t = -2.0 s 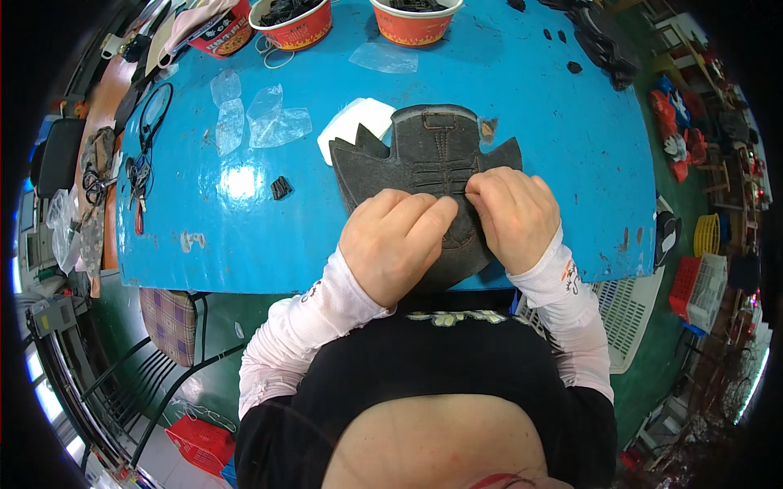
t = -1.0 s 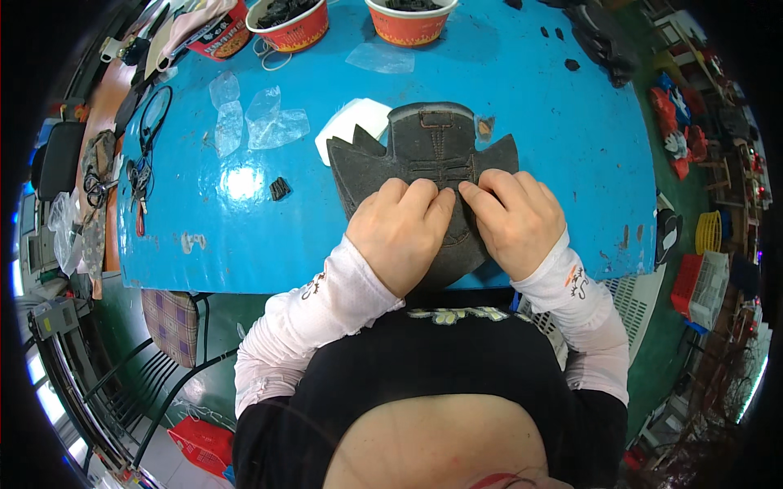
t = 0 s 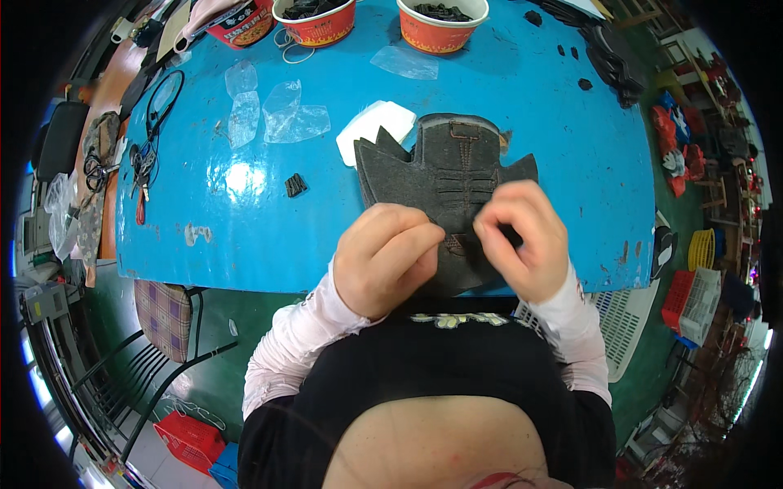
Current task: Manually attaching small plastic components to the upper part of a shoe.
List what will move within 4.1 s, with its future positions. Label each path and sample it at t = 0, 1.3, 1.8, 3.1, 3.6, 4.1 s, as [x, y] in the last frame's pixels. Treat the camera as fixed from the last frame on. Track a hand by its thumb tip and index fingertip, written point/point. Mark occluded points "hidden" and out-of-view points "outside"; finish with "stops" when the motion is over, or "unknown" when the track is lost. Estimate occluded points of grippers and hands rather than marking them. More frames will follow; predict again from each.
small clump of black plastic strips: hidden hidden hidden [456, 233] [444, 251] [444, 243]
left hand: [429, 245]/[443, 236] [424, 236]/[445, 205] [411, 222]/[432, 198] [442, 244]/[454, 222] [436, 255]/[445, 228] [436, 254]/[431, 225]
right hand: [479, 233]/[486, 226] [488, 214]/[479, 201] [511, 203]/[523, 181] [462, 239]/[472, 220] [460, 254]/[478, 243] [458, 251]/[478, 235]

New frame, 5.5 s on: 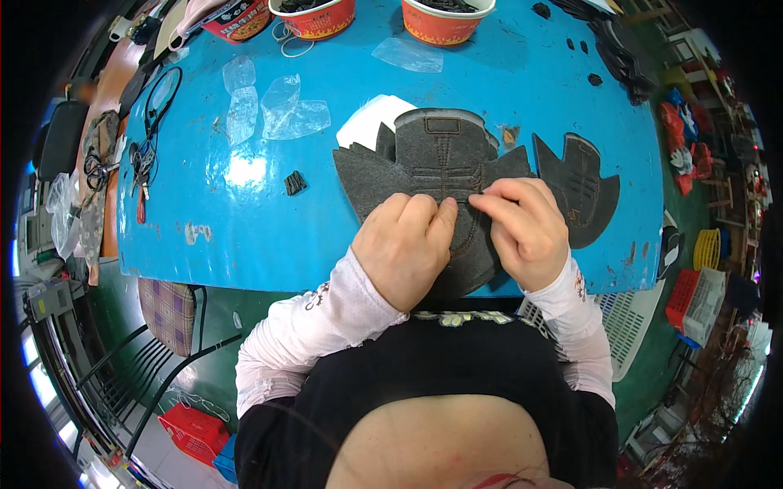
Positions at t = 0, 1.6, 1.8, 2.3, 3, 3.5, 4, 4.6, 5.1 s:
bundle of black plastic strips: [295, 183] [295, 183] [295, 183] [295, 183] [302, 181] [438, 235] [448, 250] [425, 246] hidden
right hand: [491, 213]/[483, 200] [456, 207]/[456, 201] [471, 208]/[462, 193] [474, 215]/[457, 196] [540, 200]/[532, 188] [460, 242]/[466, 226] [470, 253]/[475, 244] [471, 251]/[482, 241] [485, 187]/[490, 191]

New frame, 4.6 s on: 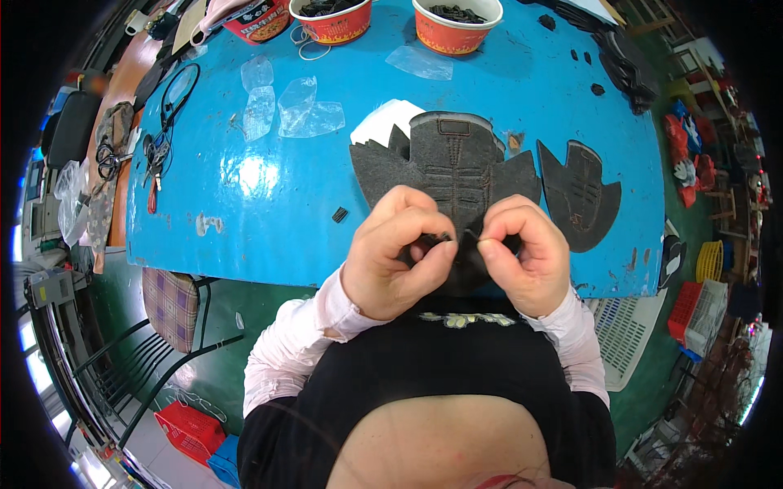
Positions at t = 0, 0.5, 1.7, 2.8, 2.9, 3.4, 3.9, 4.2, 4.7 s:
bundle of black plastic strips: [434, 240] hidden [458, 239] [469, 267] [467, 264] [464, 261] [468, 280] hidden hidden
left hand: [444, 249]/[449, 237] [425, 250]/[438, 237] [455, 244]/[461, 229] [468, 285]/[469, 266] [467, 286]/[467, 264] [468, 281]/[468, 260] [458, 286]/[468, 272] [437, 238]/[445, 225] [439, 223]/[463, 188]
right hand: [478, 247]/[489, 237] [492, 188]/[497, 192] [500, 230]/[497, 215] [477, 275]/[483, 262] [477, 272]/[483, 259] [476, 270]/[481, 258] [481, 285]/[488, 273] [498, 191]/[504, 186] [493, 181]/[491, 174]

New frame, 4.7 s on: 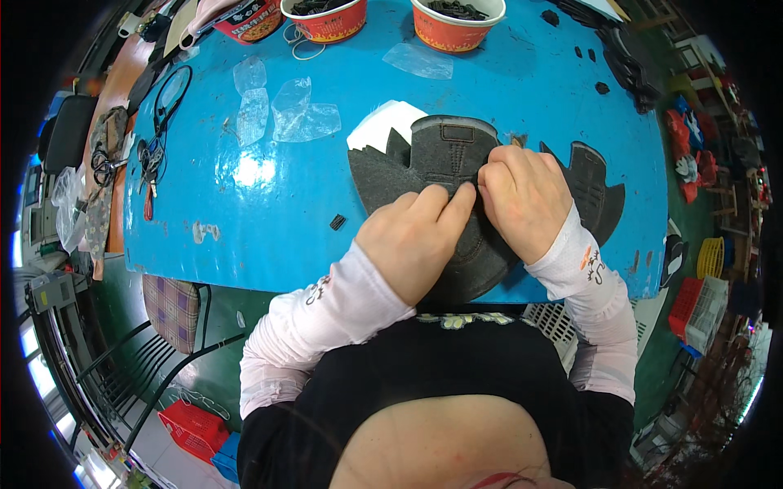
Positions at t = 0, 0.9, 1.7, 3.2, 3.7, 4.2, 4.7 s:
bundle of black plastic strips: hidden [460, 254] hidden [453, 269] [440, 270] hidden hidden
left hand: [438, 229]/[463, 194] [455, 273]/[452, 250] [404, 228]/[415, 216] [437, 274]/[440, 263] [436, 276]/[438, 260] [403, 239]/[419, 225] [413, 234]/[437, 201]
right hand: [493, 184]/[492, 179] [477, 258]/[485, 247] [469, 199]/[478, 194] [466, 271]/[473, 258] [469, 273]/[478, 266] [460, 207]/[467, 203] [494, 204]/[484, 189]

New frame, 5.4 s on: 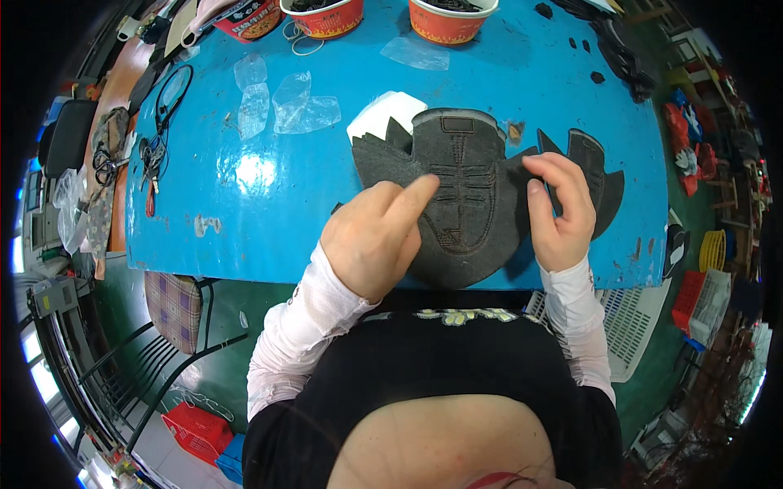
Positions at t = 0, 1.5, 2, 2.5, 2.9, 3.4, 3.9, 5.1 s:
dark gray stitched shoe upper: [460, 189] [472, 194] [463, 212] [653, 160] [587, 183] stops
left hand: [404, 220]/[430, 185] [430, 226]/[435, 217] [429, 229]/[437, 222] [402, 225]/[413, 215] [433, 218]/[435, 201] [441, 240]/[442, 224] [434, 235]/[448, 221] [424, 237]/[431, 206]
right hand: [533, 189]/[526, 167] [513, 183]/[539, 159] [514, 198]/[531, 163] [668, 180]/[670, 171] [630, 179]/[656, 176] [468, 238]/[472, 214] [484, 223]/[495, 203] [489, 186]/[489, 181]

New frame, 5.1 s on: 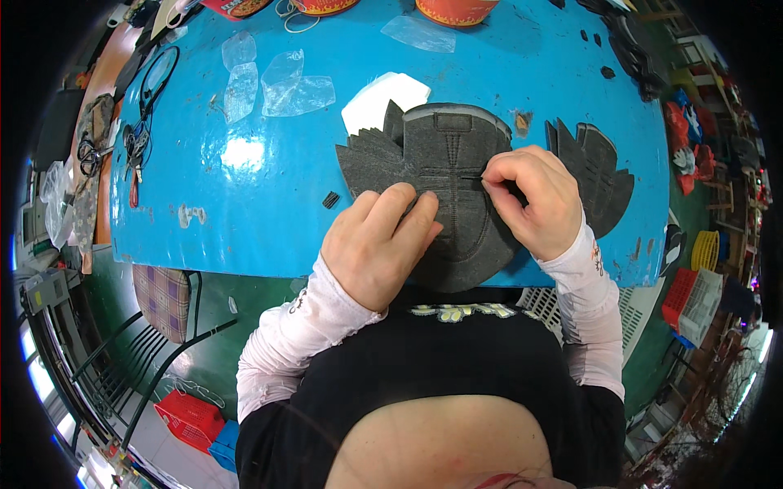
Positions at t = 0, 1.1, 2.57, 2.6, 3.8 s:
left hand: [422, 231]/[433, 199] [431, 227]/[464, 181] [452, 254]/[458, 235] [450, 254]/[456, 237] [435, 240]/[473, 202]
right hand: [494, 180]/[496, 176] [515, 217]/[514, 200] [477, 253]/[504, 239] [482, 253]/[509, 238] [500, 205]/[500, 198]

